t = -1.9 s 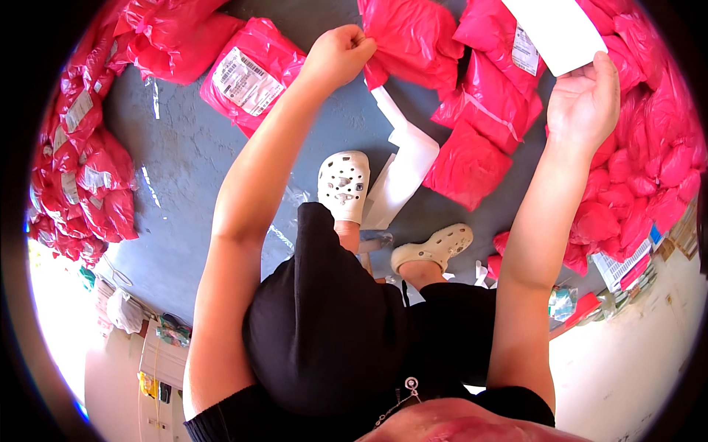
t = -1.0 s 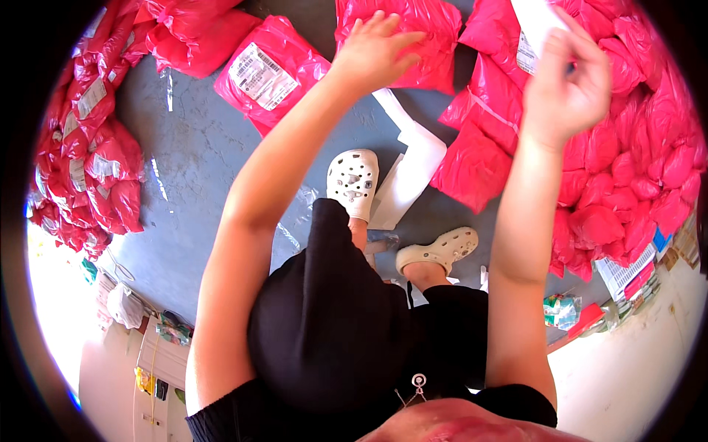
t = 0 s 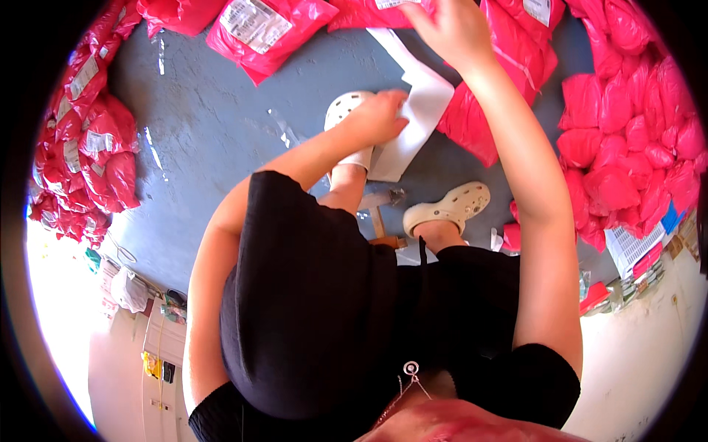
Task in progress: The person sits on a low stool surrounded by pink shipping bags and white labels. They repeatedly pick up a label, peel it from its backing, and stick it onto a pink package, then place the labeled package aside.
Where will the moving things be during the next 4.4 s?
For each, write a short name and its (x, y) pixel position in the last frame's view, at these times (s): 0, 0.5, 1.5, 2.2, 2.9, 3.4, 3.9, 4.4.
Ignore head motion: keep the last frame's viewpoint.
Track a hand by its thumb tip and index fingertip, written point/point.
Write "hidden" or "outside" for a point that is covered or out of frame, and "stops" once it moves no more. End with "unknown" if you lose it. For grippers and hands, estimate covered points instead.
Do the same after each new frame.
long white strip of shipping labels: (418, 113) (439, 112) (438, 116) (454, 118) (454, 121) (449, 118) (444, 115) (442, 122)
pink shipping bag: (376, 11) (404, 45) stops
left hand: (404, 121)/(404, 101) (443, 91)/(438, 91) (436, 94)/(438, 102) (444, 118)/(451, 114) (435, 146)/(451, 141) (425, 144)/(436, 140) (421, 148)/(427, 145) (428, 154)/(431, 155)
right hand: (409, 9)/outside (422, 163)/(440, 134) (467, 108)/(488, 81) (486, 108)/(505, 93) (452, 147)/(460, 149) (449, 143)/(457, 146) (443, 146)/(452, 147) (441, 149)/(447, 148)

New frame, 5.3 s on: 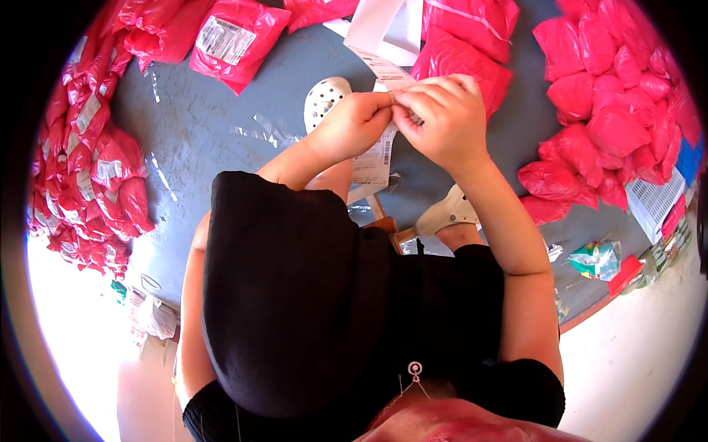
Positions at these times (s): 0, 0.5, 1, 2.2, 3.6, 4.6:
long white strip of shipping labels: (385, 80) (385, 130) (341, 107) (362, 80) (397, 102) (347, 89)
white shipping label: hidden (405, 96) outside (469, 6) stops
white shipping label: hidden hidden hidden hidden (403, 61) (515, 73)
left hand: (389, 111)/(392, 116) (383, 115)/(394, 120) (312, 129)/(333, 122) (328, 64)/(353, 44) (393, 103)/(400, 108) (323, 91)/(340, 88)
right hand: (402, 102)/(408, 100) (433, 84)/(432, 84) (542, 30)/(546, 33) (451, 42)/(459, 4) (410, 97)/(416, 92) (493, 96)/(499, 103)

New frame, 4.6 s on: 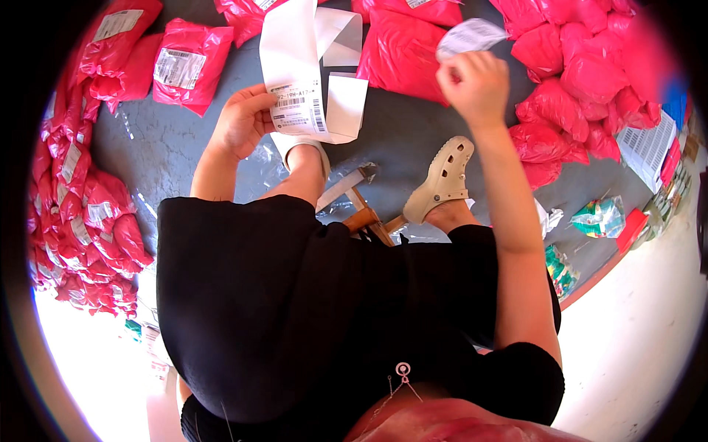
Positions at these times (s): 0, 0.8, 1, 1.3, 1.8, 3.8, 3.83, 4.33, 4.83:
long white strip of shipping labels: (299, 88) (306, 94) (300, 91) (294, 91) (308, 93) (376, 108) (376, 105) (340, 92) (346, 98)
pink shipping bag with pale seam: (412, 9) (412, 9) (412, 9) outside hidden hidden hidden hidden hidden
pink shipping bag: (405, 55) (405, 55) (405, 55) (388, 33) hidden hidden hidden hidden hidden
white shipping label: (470, 38) (425, 62) (430, 65) (437, 51) hidden hidden hidden hidden hidden
pink shipping bag: hidden hidden hidden hidden hidden (532, 144) (531, 142) (529, 68) outside
left hand: (275, 95)/(293, 89) (277, 109)/(295, 102) (269, 109)/(288, 101) (264, 110)/(281, 102) (283, 115)/(296, 110) (347, 102)/(356, 103) (352, 98)/(361, 98) (332, 118)/(336, 114) (333, 109)/(337, 92)
right hand: (449, 64)/(456, 69) (426, 46)/(450, 25) (461, 23)/(464, 27) outside unknown

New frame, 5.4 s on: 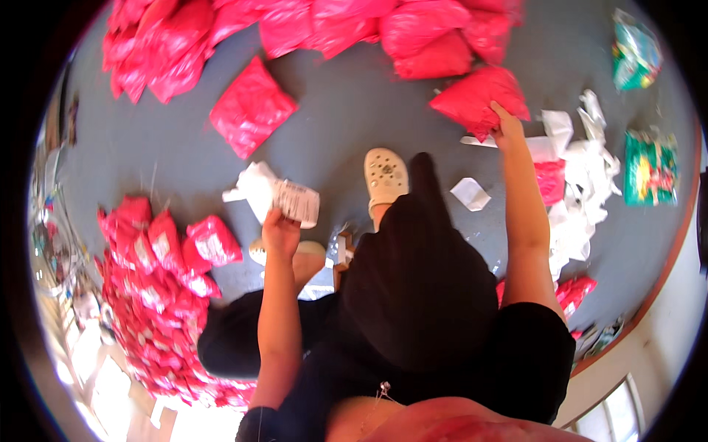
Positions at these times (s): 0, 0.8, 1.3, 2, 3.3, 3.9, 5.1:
long white strip of shipping labels: (282, 199) (275, 203) (279, 194) (278, 193) (254, 216) (260, 233) (253, 227)
pink shipping bag: (480, 101) (236, 128) stops
pink shipping bag: (434, 57) (434, 60) (435, 98) (443, 102) hidden (422, 109) (310, 147)
pink shipping bag: (423, 27) (423, 27) (423, 27) (423, 27) (412, 100) (244, 101) (206, 89)
left hand: (277, 209)/(280, 194) (265, 223)/(265, 211) (276, 203)/(278, 189) (274, 200)/(275, 187) (226, 237)/(225, 229) (237, 258)/(231, 249) (244, 238)/(241, 230)
right hand: (491, 102)/(493, 100) (440, 68)/(457, 36) (439, 151)/(453, 114) (470, 89)/(463, 83) (435, 96)/(431, 85) (257, 160)/(231, 144) (287, 156)/(267, 139)

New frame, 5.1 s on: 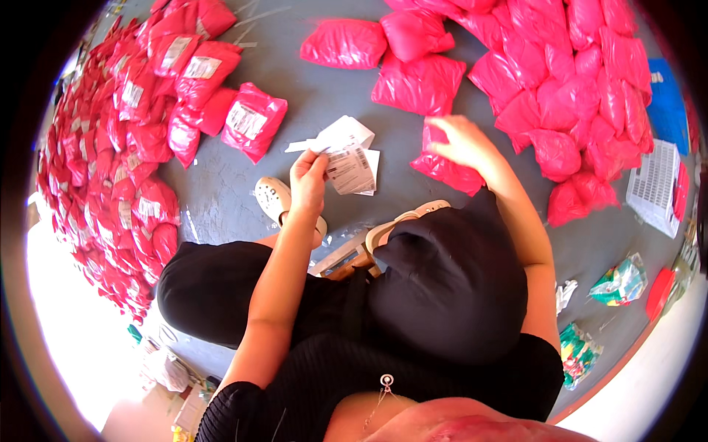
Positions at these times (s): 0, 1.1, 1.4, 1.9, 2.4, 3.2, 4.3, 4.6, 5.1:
long white strip of shipping labels: (345, 158) (320, 161) (337, 148) (346, 148) (344, 152) (342, 150) (342, 151) (337, 154) (332, 112)
pink shipping bag: (345, 44) (345, 44) (345, 44) (345, 44) (345, 44) (335, 51) (281, 68) stops
pink shipping bag: (448, 160) (446, 143) stops
pink shipping bag: (416, 33) (416, 33) (416, 33) (416, 33) (416, 33) (416, 33) (416, 28) (388, 23) (348, 40)
white shipping label: hidden (253, 136) (306, 111) (306, 62) (307, 23) (320, 26) (271, 54) stops
left hand: (325, 156)/(331, 147) (322, 144)/(331, 138) (341, 155)/(347, 149) (338, 169)/(349, 162) (335, 172)/(346, 164) (335, 166)/(344, 159) (335, 170)/(343, 162) (329, 169)/(335, 159) (311, 96)/(308, 85)
right hand: (433, 147)/(430, 121) (312, 136)/(317, 126) (343, 136)/(344, 134) outside (332, 23)/(336, 20) (342, 44)/(343, 32) (399, 54)/(402, 28) (362, 25)/(374, 12) (357, 127)/(367, 114)

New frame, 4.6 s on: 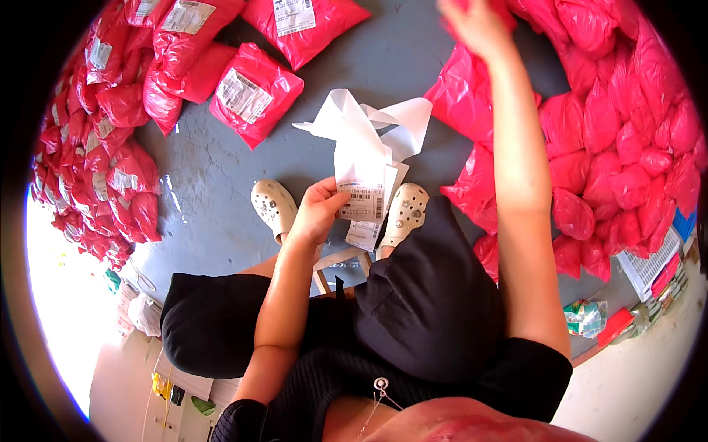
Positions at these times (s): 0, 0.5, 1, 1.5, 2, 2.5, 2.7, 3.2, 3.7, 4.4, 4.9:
long white strip of shipping labels: (362, 175) (375, 143) (398, 177) (385, 174) (369, 169) (372, 166) (372, 159) (368, 150) (406, 154) (394, 183) (370, 192)
pink shipping bag: (478, 15) (435, 47) (435, 47) (435, 47) (435, 47) (435, 47) (418, 22) (422, 38) (449, 35) hidden hidden
white shipping label: hidden hidden (404, 142) (379, 155) (430, 54) (447, 5) (440, 10) (464, 24) (470, 28) hidden hidden
white shipping label: hidden hidden hidden hidden hidden hidden hidden hidden (413, 111) (397, 176) (550, 100)
left hand: (349, 194)/(359, 180) (352, 123)/(346, 90) (398, 180)/(406, 171) (390, 187)/(392, 184) (361, 184)/(371, 172) (361, 179)/(371, 168) (362, 174)/(370, 165) (354, 154)/(362, 138) (399, 181)/(408, 165) (398, 207)/(402, 205) (350, 203)/(363, 187)
right hand: (443, 4)/outside (402, 169)/(419, 153) (409, 176)/(416, 167) (402, 175)/(403, 168) (468, 12)/(459, 7) (463, 35)/(461, 29) (446, 2)/outside (445, 20)/outside (427, 142)/(443, 133) (415, 200)/(417, 193) (590, 113)/(585, 111)

